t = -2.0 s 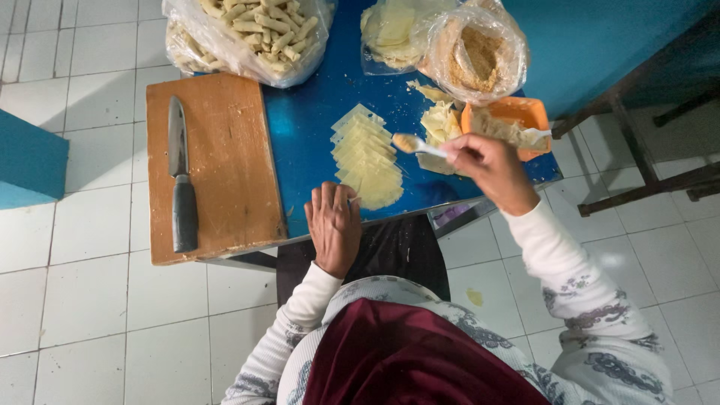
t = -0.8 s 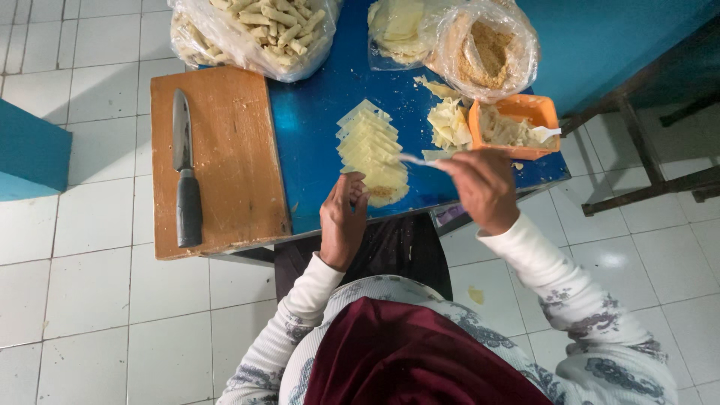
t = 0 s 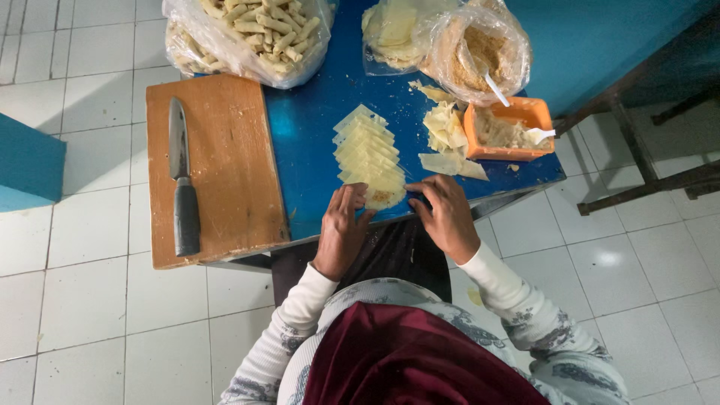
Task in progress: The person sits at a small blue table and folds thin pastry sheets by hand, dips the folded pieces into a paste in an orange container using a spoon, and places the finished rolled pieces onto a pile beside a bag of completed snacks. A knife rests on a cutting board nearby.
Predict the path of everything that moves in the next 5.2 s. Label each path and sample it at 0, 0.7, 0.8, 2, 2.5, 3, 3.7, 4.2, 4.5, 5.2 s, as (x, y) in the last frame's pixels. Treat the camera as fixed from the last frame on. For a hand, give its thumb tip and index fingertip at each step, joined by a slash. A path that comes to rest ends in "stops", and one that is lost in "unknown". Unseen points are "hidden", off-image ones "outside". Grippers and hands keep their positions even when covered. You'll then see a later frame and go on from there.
thin pale yellow pastry wrapper: (381, 188) (376, 190) (376, 190) (376, 192) (376, 190) (373, 184) (375, 159) (377, 160) (376, 132) hidden
left hand: (373, 213)/(365, 187) (370, 202)/(370, 192) (373, 208)/(371, 193) (373, 190)/(371, 188) (371, 192)/(369, 185) (366, 190)/(366, 179) (373, 216)/(367, 190) (382, 219)/(377, 190) (388, 225)/(382, 194) (385, 226)/(382, 194)
right hand: (412, 202)/(410, 187) (393, 202)/(386, 190) (394, 196)/(389, 187) (383, 195)/(383, 185) (383, 191)/(382, 177) (381, 186)/(378, 174) (390, 166)/(359, 143) (373, 170)/(358, 137) (376, 122)/(367, 92) (493, 55)/(488, 45)

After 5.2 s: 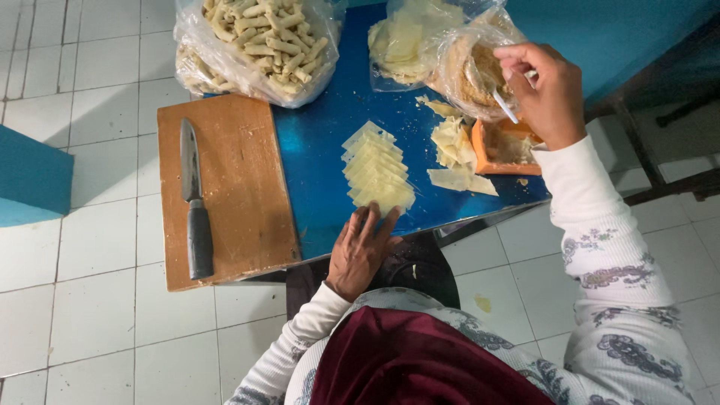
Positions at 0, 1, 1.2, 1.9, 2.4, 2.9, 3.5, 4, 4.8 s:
thin pale yellow pastry wrapper: hidden hidden outside (373, 199) (383, 205) (379, 211) (386, 221) stops
left hand: (398, 238)/(395, 207) (359, 232)/(364, 210) (360, 224)/(367, 204) (372, 204)/(373, 192) (380, 210)/(377, 198) (380, 215)/(377, 205) (386, 227)/(384, 217) stops

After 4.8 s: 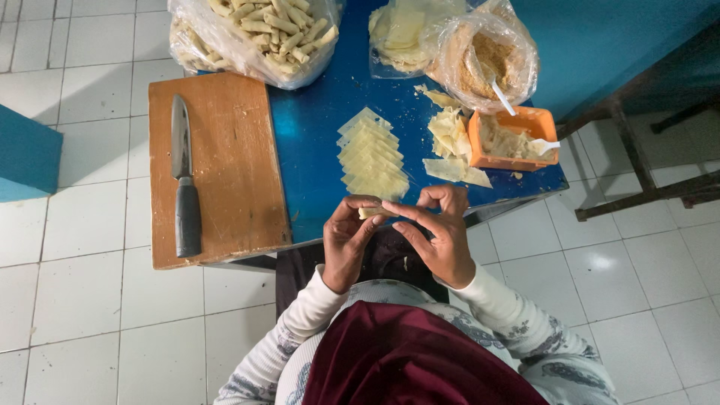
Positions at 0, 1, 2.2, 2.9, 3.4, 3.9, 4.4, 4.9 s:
white plastic filling spoon: (502, 97) (502, 97) (502, 97) (500, 95) (511, 78) (506, 88) (508, 84) (397, 181)
left hand: (380, 219)/(375, 206) (387, 229)/(383, 218) (338, 209)/(329, 196) (362, 197)/(344, 183) (357, 195)/(352, 190) (358, 197)/(354, 184) (360, 199)/(350, 178) (362, 202)/(343, 172)
right hand: (393, 228)/(388, 204) (391, 230)/(393, 219) outside (512, 98)/(519, 83) (528, 93)/(525, 85) (528, 96)/(522, 89) (536, 95)/(530, 86) (425, 184)/(417, 177)

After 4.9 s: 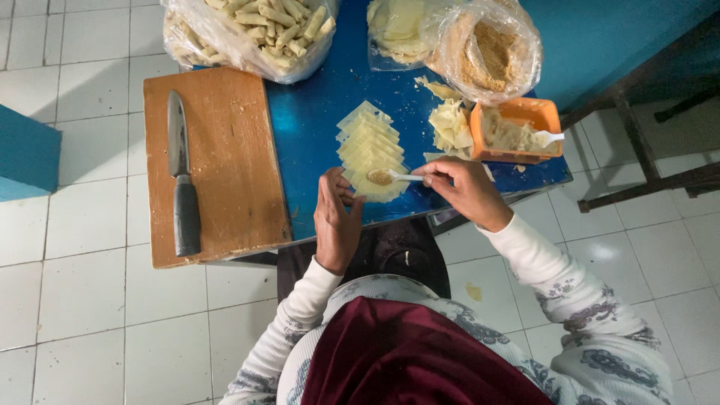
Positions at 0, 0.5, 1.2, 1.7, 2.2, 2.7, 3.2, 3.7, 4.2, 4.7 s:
white plastic filling spoon: (397, 177) (402, 179) (505, 59) (496, 79) stops
left hand: (362, 198)/(343, 168) (364, 197)/(347, 171) (365, 196)/(361, 194) (367, 196)/(363, 194) (370, 193)/(368, 186) (385, 207)/(379, 185) (373, 178)/(374, 176) (376, 183)/(377, 179) (372, 178)/(374, 174) (373, 183)/(372, 170)
right hand: (425, 180)/(418, 172) (430, 177)/(423, 175) (523, 70)/(518, 57) (410, 187)/(406, 173) (409, 190)/(398, 177) (398, 185)/(393, 178) (392, 181)/(387, 173) (389, 190)/(388, 178) (385, 183)/(384, 167) (388, 182)/(388, 163)

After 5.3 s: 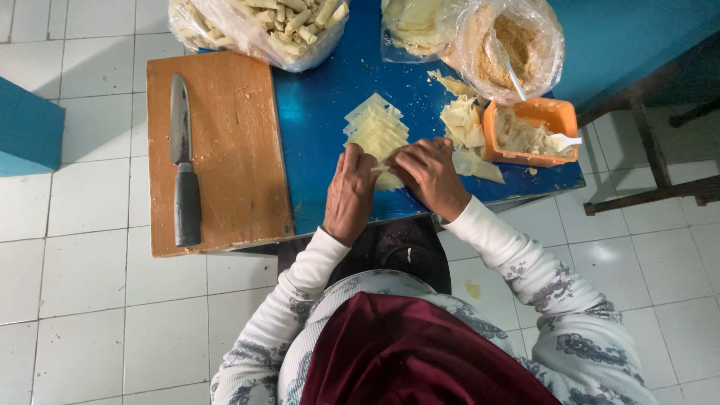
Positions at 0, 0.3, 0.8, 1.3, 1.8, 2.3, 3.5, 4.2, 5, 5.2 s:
white plastic filling spoon: (513, 78) (513, 78) (513, 78) (513, 78) (513, 78) (513, 78) (513, 78) (513, 78) (512, 62) (521, 65)
thin pale yellow pastry wrapper: (381, 168) (384, 155) (384, 148) (385, 137) (381, 170) (386, 176) hidden hidden hidden hidden
left hand: (378, 173)/(373, 162) (374, 169)/(373, 155) (377, 196)/(378, 173) (385, 201)/(381, 173) (374, 174)/(375, 161) (367, 177)/(371, 172) (353, 186)/(338, 165) (369, 176)/(352, 165) (363, 178)/(363, 166) (362, 178)/(361, 164)
right hand: (393, 169)/(394, 159) (398, 166)/(386, 150) (390, 153)/(377, 140) (391, 141)/(386, 133) (393, 165)/(388, 160) (392, 186)/(392, 180) unknown

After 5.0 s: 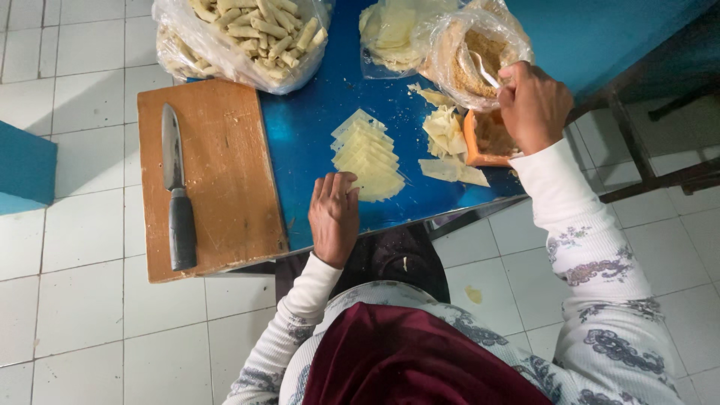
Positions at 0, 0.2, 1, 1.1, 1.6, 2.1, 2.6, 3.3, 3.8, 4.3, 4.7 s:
white plastic filling spoon: (486, 72) (495, 74) (498, 82) (479, 97) (391, 181) (397, 179) (421, 157) (493, 77) stops
left hand: (352, 192)/(351, 180) (351, 191)/(349, 178) (353, 194)/(349, 174) (354, 194)/(350, 173) (352, 191)/(345, 167) (355, 188)/(346, 164) (358, 188)/(350, 162) (353, 193)/(346, 167) (355, 191)/(348, 166) (359, 188)/(356, 163) (376, 207)/(366, 179)
right hand: (501, 89)/(505, 77) (514, 84)/(514, 82) (520, 96)/(516, 89) (503, 111)/(498, 104) (420, 184)/(415, 178) (428, 179)/(421, 175) (456, 160)/(449, 154) (472, 118)/(464, 105) (404, 190)/(405, 180) (392, 196)/(386, 177) (388, 193)/(385, 185)

